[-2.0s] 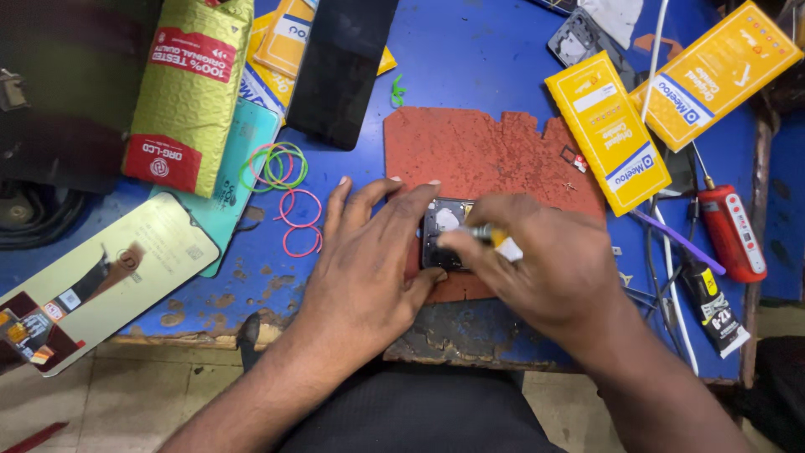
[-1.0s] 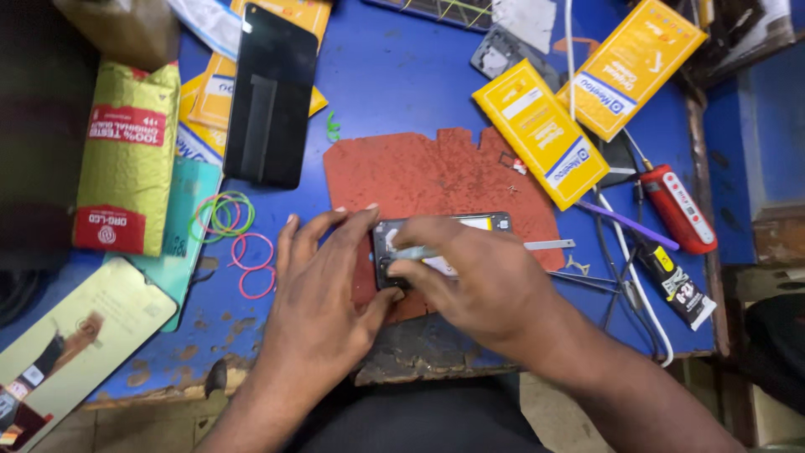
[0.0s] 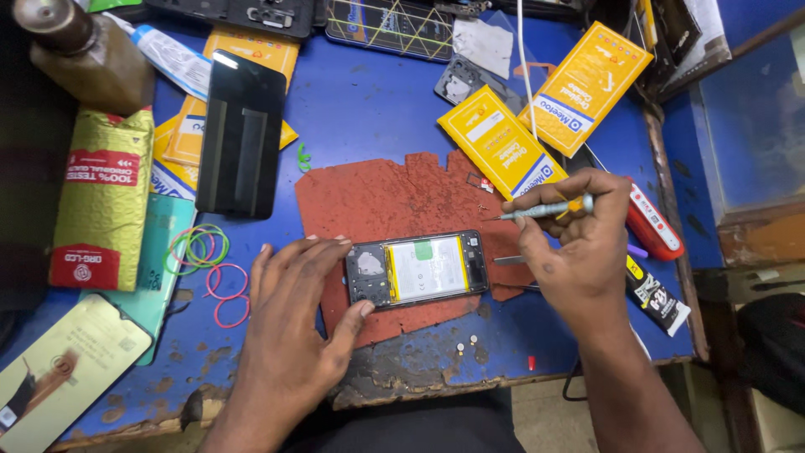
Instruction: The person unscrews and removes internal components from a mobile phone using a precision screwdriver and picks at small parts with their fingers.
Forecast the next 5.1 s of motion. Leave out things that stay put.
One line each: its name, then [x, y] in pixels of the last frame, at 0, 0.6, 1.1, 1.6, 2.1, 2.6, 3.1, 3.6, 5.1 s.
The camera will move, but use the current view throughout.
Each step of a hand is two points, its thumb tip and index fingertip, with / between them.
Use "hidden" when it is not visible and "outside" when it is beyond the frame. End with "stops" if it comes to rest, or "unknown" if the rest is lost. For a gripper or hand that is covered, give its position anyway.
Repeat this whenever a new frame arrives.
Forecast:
light blue precision screwdriver with yellow band: [547, 210] [537, 234] [440, 269] [433, 278] [423, 283] [422, 287] [396, 312] [387, 315] [389, 312]
left hand: [363, 308]/[342, 246] [362, 306]/[344, 248] [357, 305]/[349, 295] [342, 314]/[331, 306] [337, 315]/[326, 308] [336, 316]/[324, 309] [344, 331]/[327, 252] [341, 327]/[326, 248] [339, 326]/[327, 246]
right hand: [524, 223]/[564, 187] [511, 239]/[564, 208] [417, 287]/[460, 246] [414, 290]/[456, 254] [400, 300]/[445, 260] [403, 296]/[441, 259] [387, 321]/[402, 300] [375, 324]/[391, 299] [370, 320]/[398, 296]

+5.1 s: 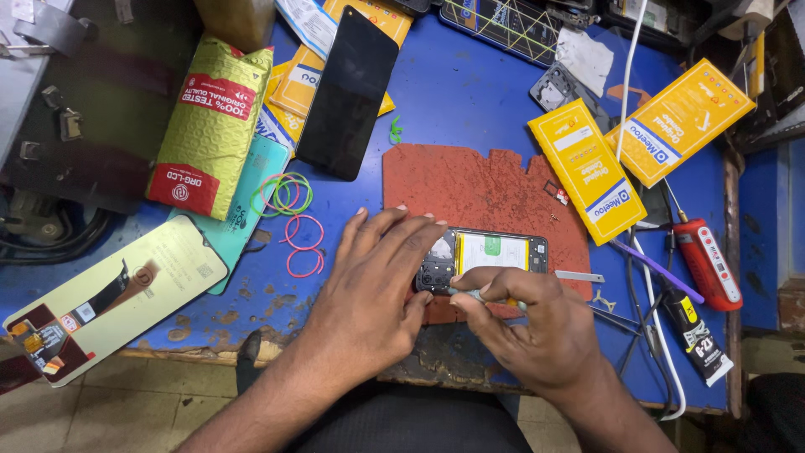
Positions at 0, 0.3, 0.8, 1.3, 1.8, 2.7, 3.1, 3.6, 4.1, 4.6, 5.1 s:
light blue precision screwdriver with yellow band: [483, 296] [481, 293] [469, 302] [470, 307] [469, 299] [636, 221] [648, 233] [609, 231] [619, 243] [628, 251] [524, 267]
left hand: [422, 300]/[438, 221] [421, 298]/[438, 221] [243, 397]/[248, 372] [206, 332]/[213, 313] [278, 431]/[305, 408] [478, 123]/[488, 110] [494, 181]/[503, 161] [517, 252]/[515, 235] [517, 248]/[513, 236] [501, 224]/[497, 214] [478, 157]/[468, 152]
right hand: [458, 300]/[500, 282] [454, 317]/[480, 285] [451, 315]/[470, 286] [463, 317]/[479, 292] [464, 317]/[469, 291] [610, 227]/[662, 206] [617, 234]/[683, 220] [588, 237]/[645, 213] [587, 243]/[653, 232] [587, 254]/[667, 245] [500, 270]/[545, 251]

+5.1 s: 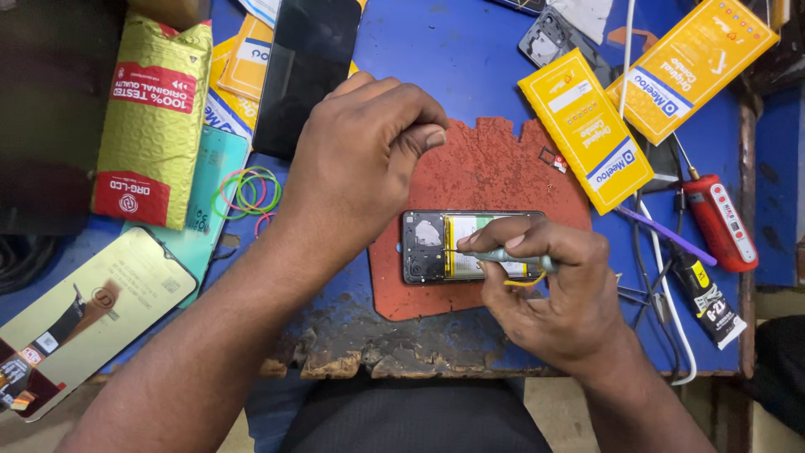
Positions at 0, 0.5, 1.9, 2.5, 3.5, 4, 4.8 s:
light blue precision screwdriver with yellow band: [506, 257] [497, 257] [484, 255] [528, 178] [521, 177] [501, 181] [530, 172]
left hand: [444, 133]/[431, 128] [450, 144]/[438, 130] [463, 180]/[422, 161] [466, 195]/[433, 181] [462, 197]/[439, 187] [450, 191]/[444, 187] [477, 203]/[466, 185]
right hand: [481, 260]/[527, 241] [468, 262]/[509, 239] [459, 259]/[478, 236] [496, 193]/[538, 129] [479, 191]/[526, 143] [469, 191]/[514, 142] [489, 198]/[537, 146]

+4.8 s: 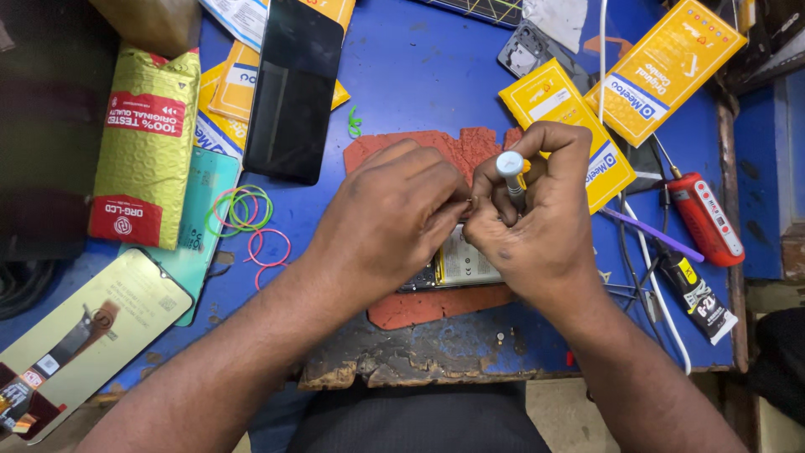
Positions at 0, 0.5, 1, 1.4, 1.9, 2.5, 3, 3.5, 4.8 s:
light blue precision screwdriver with yellow band: [514, 181] [612, 141] [605, 218] [588, 214] [581, 213] [582, 188] [488, 251] [450, 270] [440, 274]
left hand: [465, 214]/[452, 197] [461, 196]/[452, 185] [459, 197]/[460, 191] [458, 201]/[459, 195] [458, 201]/[458, 194] [461, 200]/[455, 195] [369, 91]/[395, 107] [365, 91]/[393, 101] [358, 93]/[387, 103]
right hand: [477, 208]/[519, 157] [579, 149]/[575, 135] [582, 223]/[622, 205] [560, 222]/[604, 205] [551, 221]/[605, 204] [544, 191]/[626, 173] [464, 260]/[502, 226] [435, 277]/[461, 252] [421, 284]/[448, 263]

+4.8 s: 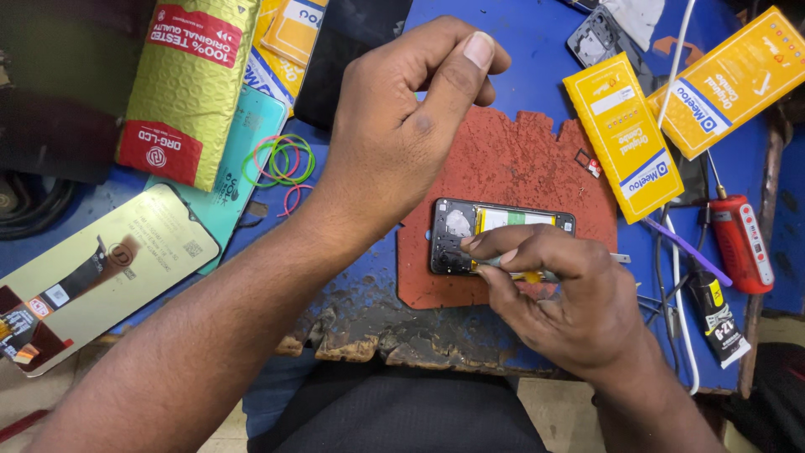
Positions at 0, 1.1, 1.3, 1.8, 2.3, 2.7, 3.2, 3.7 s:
light blue precision screwdriver with yellow band: [506, 263] [501, 253] [500, 253] [500, 260] [666, 205] [679, 204] [693, 215] [679, 225]
left hand: [480, 47]/[498, 66] [493, 57]/[506, 76] [494, 59]/[507, 76] [498, 67]/[507, 83] [508, 74]/[515, 87] [507, 83]/[516, 90] [505, 118]/[510, 112] [538, 222]/[538, 200]
right hand: [479, 270]/[521, 253] [478, 275]/[486, 253] [469, 266]/[489, 239] [479, 275]/[496, 247] [627, 201]/[713, 186] [648, 206]/[726, 192] [660, 209]/[742, 206] [632, 223]/[730, 221]

